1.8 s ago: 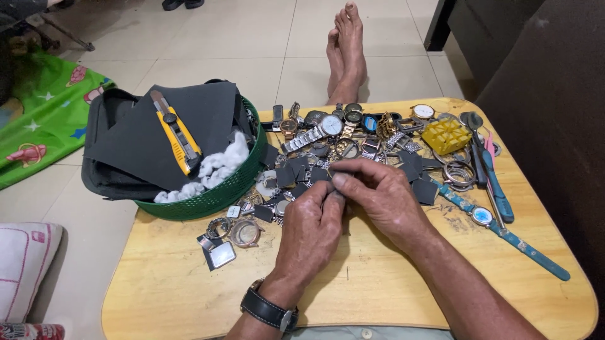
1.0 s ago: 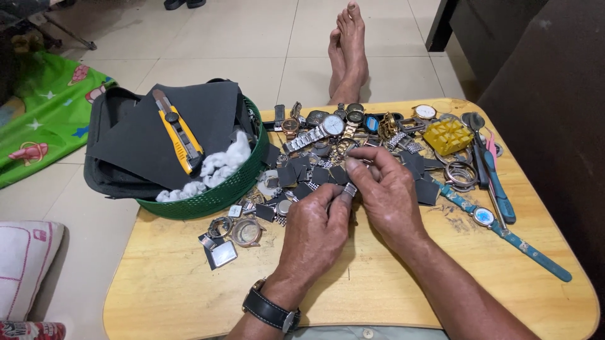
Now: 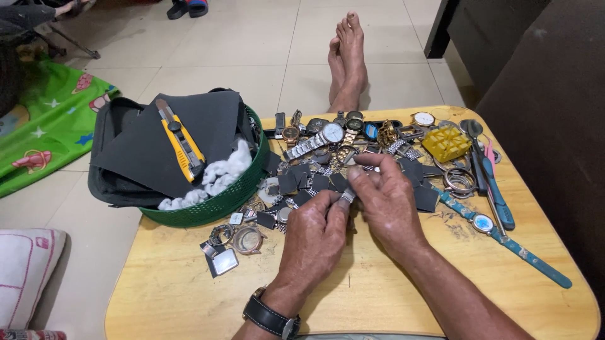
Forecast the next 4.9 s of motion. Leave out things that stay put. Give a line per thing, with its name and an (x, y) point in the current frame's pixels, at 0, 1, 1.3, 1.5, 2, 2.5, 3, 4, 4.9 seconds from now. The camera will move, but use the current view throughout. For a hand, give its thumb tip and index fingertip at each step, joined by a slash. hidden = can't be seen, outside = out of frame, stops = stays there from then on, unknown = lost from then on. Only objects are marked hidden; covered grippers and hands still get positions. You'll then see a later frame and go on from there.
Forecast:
silver metal-band wristwatch: (347, 197) (338, 205) (338, 207) (334, 206) (328, 204) (336, 208) (339, 207) (330, 204) (330, 204)
small dark sandpaper piece: (348, 174) (340, 178) (337, 180) (332, 187) (328, 190) (335, 184) (337, 179) (333, 191) (335, 187)
left hand: (347, 206)/(349, 218) (339, 213)/(355, 205) (346, 222)/(356, 208) (343, 217)/(352, 204) (340, 216)/(349, 202) (347, 220)/(351, 211) (348, 224)/(353, 208) (340, 218)/(344, 201) (343, 219)/(347, 203)
right hand: (352, 176)/(354, 161) (344, 174)/(351, 161) (338, 180)/(344, 169) (329, 190)/(332, 177) (332, 193)/(333, 172) (340, 191)/(337, 169) (341, 184)/(341, 171) (331, 190)/(332, 167) (338, 189)/(335, 172)

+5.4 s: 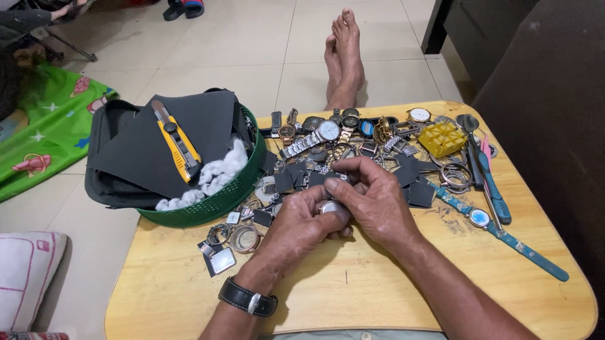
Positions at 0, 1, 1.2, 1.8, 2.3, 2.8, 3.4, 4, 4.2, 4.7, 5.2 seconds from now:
silver metal-band wristwatch: (330, 206) (330, 202) (331, 203) (336, 204) (333, 192) (343, 192) (333, 190) (336, 187) (327, 187) (335, 204) (330, 197)
small dark sandpaper piece: (326, 181) (332, 178) (331, 175) (333, 175) (335, 176) (343, 172) (335, 180) (339, 172) (357, 164) (338, 175) (331, 181)
left hand: (345, 220)/(349, 205) (340, 213)/(347, 208) (343, 220)/(348, 213) (342, 225)/(352, 221) (335, 201)/(349, 209) (341, 202)/(349, 214) (335, 194)/(343, 206) (330, 193)/(340, 198) (321, 188)/(333, 190) (334, 194)/(344, 171) (343, 206)/(344, 187)
right hand: (333, 180)/(335, 165) (335, 184)/(344, 155) (340, 172)/(343, 161) (335, 172)/(346, 157) (336, 174)/(339, 168) (348, 167)/(354, 156) (341, 182)/(335, 159) (341, 170)/(351, 156) (351, 166)/(360, 155) (338, 171)/(348, 152) (332, 182)/(333, 170)

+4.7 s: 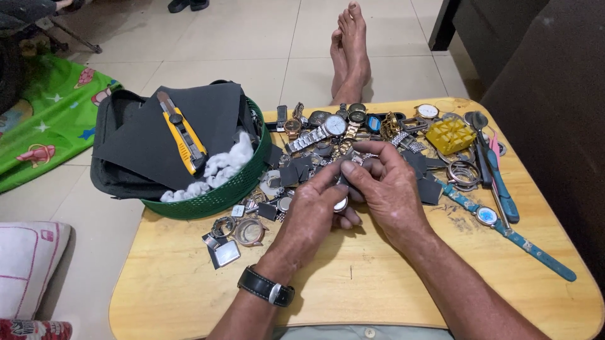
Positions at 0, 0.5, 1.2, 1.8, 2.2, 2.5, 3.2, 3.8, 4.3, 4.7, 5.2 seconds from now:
silver metal-band wristwatch: (340, 198) (335, 191) (335, 192) (337, 188) (342, 191) (342, 192) (337, 192) (338, 191) (339, 193) (337, 192) (335, 187)
left hand: (340, 188)/(349, 166) (348, 200)/(349, 181) (349, 202)/(353, 182) (345, 198)/(352, 180) (348, 201)/(355, 186) (352, 202)/(357, 192) (348, 202)/(354, 182) (341, 201)/(350, 186) (342, 208)/(353, 193) (341, 206)/(350, 189) (339, 193)/(349, 189)
right hand: (344, 165)/(354, 146) (337, 176)/(338, 164) (349, 177)/(347, 158) (349, 180)/(354, 145) (352, 167)/(358, 148) (349, 171)/(353, 150) (343, 177)/(346, 153) (351, 164)/(355, 154) (348, 162)/(358, 151) (347, 166)/(356, 151) (340, 173)/(350, 152)

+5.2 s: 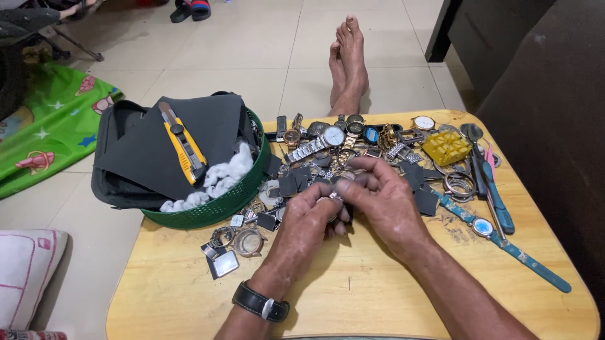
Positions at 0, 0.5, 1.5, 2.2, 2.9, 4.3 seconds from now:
silver metal-band wristwatch: (333, 198) (343, 200) (333, 204) (328, 206) (334, 207) (322, 207)
small dark sandpaper piece: (340, 184) (351, 170) (336, 184) (331, 191) (335, 183) (335, 189)
left hand: (336, 205)/(346, 201) (346, 203)/(355, 212) (347, 211)/(355, 205) (343, 216)/(349, 202) (347, 220)/(351, 200) (320, 199)/(333, 192)
right hand: (337, 185)/(347, 164) (356, 173)/(353, 158) (342, 187)/(349, 157) (330, 191)/(338, 171) (338, 182)/(339, 172) (326, 194)/(328, 176)

